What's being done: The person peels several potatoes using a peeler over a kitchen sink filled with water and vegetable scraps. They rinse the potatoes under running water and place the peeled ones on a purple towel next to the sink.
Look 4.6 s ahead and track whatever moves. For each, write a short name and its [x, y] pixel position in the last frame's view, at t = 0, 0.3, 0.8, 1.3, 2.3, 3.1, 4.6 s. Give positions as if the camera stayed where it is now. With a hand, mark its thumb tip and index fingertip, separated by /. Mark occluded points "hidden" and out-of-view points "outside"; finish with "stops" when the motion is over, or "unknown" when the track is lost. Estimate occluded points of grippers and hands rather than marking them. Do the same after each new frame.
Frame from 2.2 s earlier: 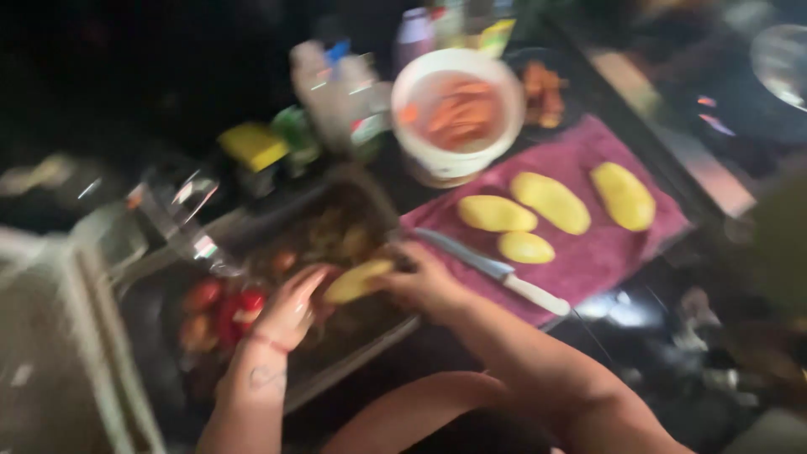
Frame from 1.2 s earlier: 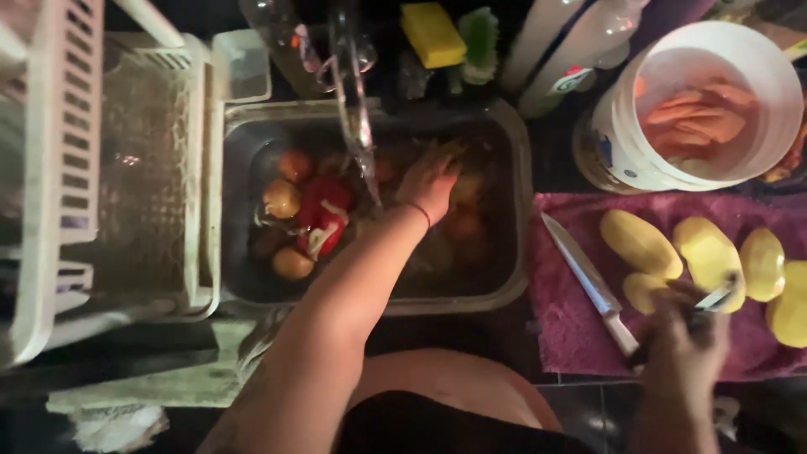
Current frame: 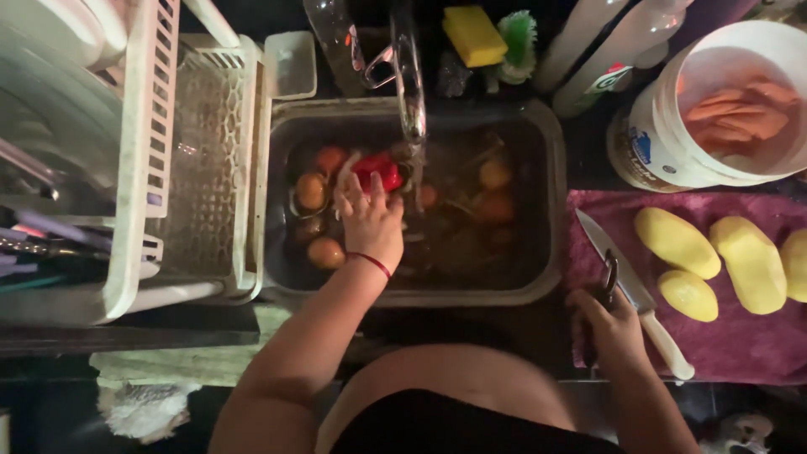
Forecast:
small oval potato: hidden hidden hidden [438, 206] [492, 225] [471, 208] [454, 197]
black vegetable peeler: [608, 280] [606, 281] [606, 285] [597, 283] [535, 204] [502, 180] [491, 167]
left hand: [398, 225]/[397, 202] [417, 229]/[427, 226] [424, 248]/[417, 227] [456, 230]/[442, 191] [498, 190]/[495, 204] [474, 173]/[469, 173] [440, 156]/[449, 155]
right hand: [573, 295]/[573, 302] [574, 291]/[571, 305] [575, 296]/[576, 302] [569, 295]/[574, 299] [497, 251]/[527, 203] [479, 229]/[501, 185] [495, 167]/[493, 156]

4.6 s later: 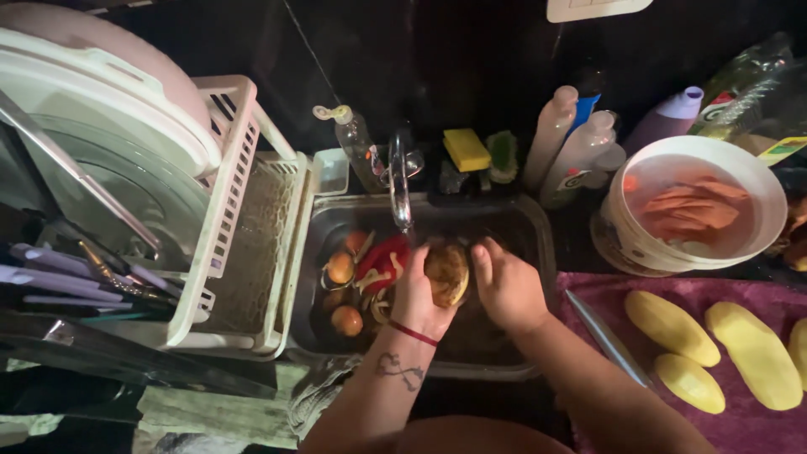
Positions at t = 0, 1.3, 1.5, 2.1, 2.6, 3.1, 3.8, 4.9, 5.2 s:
small oval potato: [445, 274] [438, 270] [436, 268] [440, 272] [435, 266] [437, 264] [433, 265] [439, 276] [432, 290]
black vegetable peeler: [477, 250] [452, 270] [435, 304] [464, 259] [454, 296] [447, 291] [437, 292] [444, 309] [466, 287]
left hand: [432, 239]/[442, 239] [426, 244]/[442, 241] [421, 242]/[445, 241] [435, 243]/[435, 243] [415, 236]/[441, 245] [432, 232]/[439, 247] [425, 236]/[432, 251] [427, 244]/[443, 253] [431, 251]/[452, 253]
right hand: [476, 249]/[481, 241] [457, 282]/[461, 273] [450, 312]/[451, 301] [437, 282]/[468, 265] [439, 326]/[457, 292] [437, 304]/[459, 276] [428, 305]/[449, 281] [430, 325]/[452, 309] [426, 336]/[476, 282]

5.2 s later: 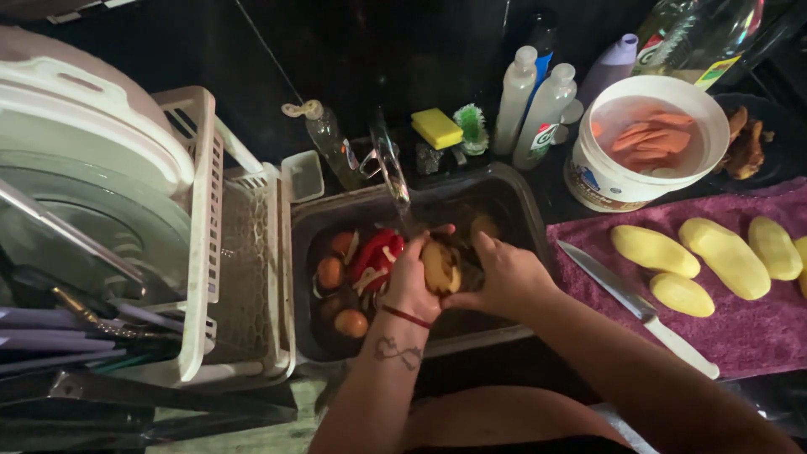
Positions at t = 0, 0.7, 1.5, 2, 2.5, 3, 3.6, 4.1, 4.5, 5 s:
small oval potato: [439, 267] [443, 267] [434, 236] [435, 243] [431, 250] [430, 242] [412, 237] [429, 246] [457, 272] [466, 270]
black vegetable peeler: [472, 256] [457, 268] [460, 230] [458, 232] [458, 236] [449, 249] [497, 268] [534, 285] [514, 269] [484, 282]
left hand: [430, 230]/[451, 227] [435, 235]/[457, 235] [421, 203]/[422, 213] [422, 214]/[431, 226] [415, 219]/[428, 236] [428, 219]/[435, 235] [392, 214]/[401, 215] [411, 215]/[439, 220] [453, 232]/[464, 244] [457, 236]/[461, 247]
right hand: [444, 312]/[479, 250] [447, 304]/[471, 268] [442, 265]/[473, 230] [442, 259]/[473, 228] [439, 264]/[469, 228] [433, 266]/[452, 240] [481, 280]/[491, 278] [520, 299]/[529, 296] [493, 292]/[503, 270] [478, 292]/[505, 279]

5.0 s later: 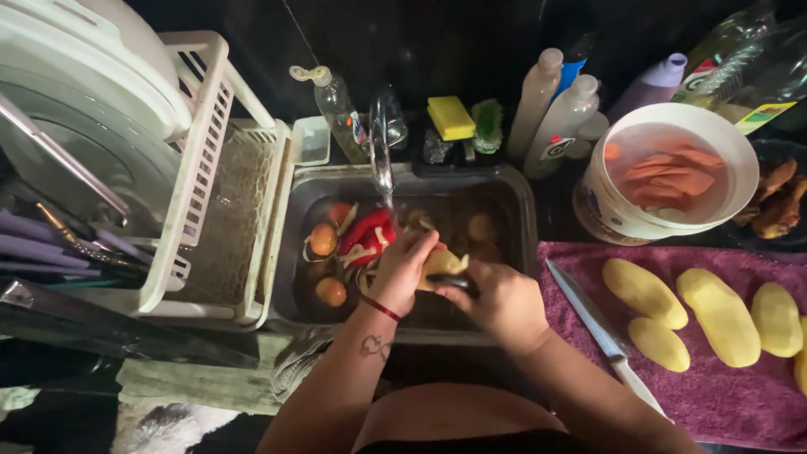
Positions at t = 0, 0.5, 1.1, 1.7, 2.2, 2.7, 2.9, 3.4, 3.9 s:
small oval potato: [440, 266] [437, 269] [434, 257] [402, 233] [406, 229] [421, 275] [421, 279] [412, 246] [407, 228]
black vegetable peeler: [453, 282] [462, 266] [444, 268] [460, 258] [476, 260] [453, 253] [448, 257] [452, 250] [476, 283]
left hand: [437, 231]/[441, 242] [435, 231]/[442, 247] [429, 226]/[438, 240] [395, 205]/[403, 218] [388, 195]/[421, 214] [433, 245]/[442, 261] [433, 240]/[442, 276] [416, 212]/[428, 240] [396, 198]/[414, 212]
right hand: [444, 291]/[475, 284] [437, 292]/[467, 266] [429, 280]/[451, 268] [434, 267]/[457, 261] [444, 277]/[473, 251] [440, 299]/[450, 237] [436, 304]/[453, 250] [438, 265]/[463, 248] [452, 289]/[476, 275]

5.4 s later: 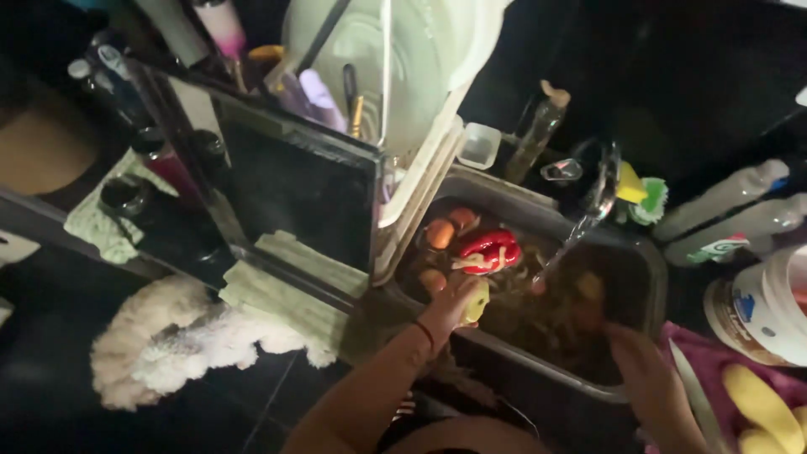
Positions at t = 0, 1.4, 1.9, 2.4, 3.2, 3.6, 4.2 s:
small oval potato: [474, 301] [477, 288] [468, 281] [471, 280] [518, 272] [566, 272] [573, 278]
small lilac-handled knife: hidden hidden hidden [524, 125] [610, 297] [713, 297] [704, 300]
left hand: [477, 305]/[483, 286] [477, 265]/[477, 261] [469, 262]/[474, 259] [474, 258]/[479, 262] [528, 239]/[541, 246] [582, 235]/[579, 248] [601, 242]/[595, 255]
right hand: [615, 351]/[611, 330] [457, 184]/[469, 168] [375, 135]/[365, 132] [575, 116]/[594, 120] [607, 299]/[604, 293] [635, 287]/[649, 284] [635, 288]/[657, 296]

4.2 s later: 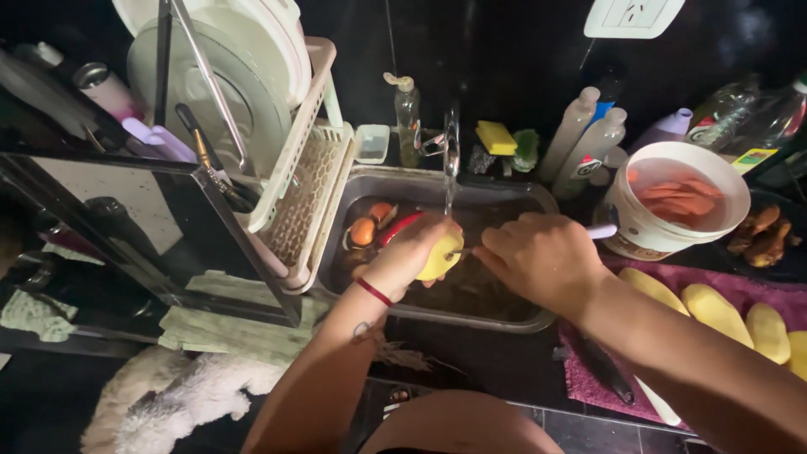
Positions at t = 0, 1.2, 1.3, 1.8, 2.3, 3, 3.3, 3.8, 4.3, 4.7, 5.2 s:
small oval potato: [440, 253] [454, 220] [455, 220] [463, 222] [457, 215] [473, 234] [488, 245] [486, 248] [444, 205] [471, 271] [572, 298]
small lilac-handled knife: [536, 242] [489, 275] [488, 271] [489, 293] [507, 303] [529, 292] [519, 260] [498, 269] [528, 321] [534, 320] [579, 306]
left hand: [448, 217]/[458, 229] [451, 234]/[437, 188] [453, 238]/[441, 191] [456, 239]/[434, 207] [454, 204]/[445, 200] [464, 214]/[467, 217] [478, 230]/[485, 222] [466, 232]/[469, 225] [447, 200]/[428, 191] [477, 272]/[468, 252] [550, 290]/[534, 259]
right hand: [481, 248]/[503, 249] [474, 242]/[474, 276] [477, 243]/[479, 281] [478, 244]/[480, 277] [502, 304]/[508, 318] [510, 299]/[528, 306] [489, 270]/[519, 282] [489, 271]/[501, 286] [521, 335]/[533, 333] [528, 334]/[541, 312] [557, 316]/[590, 296]

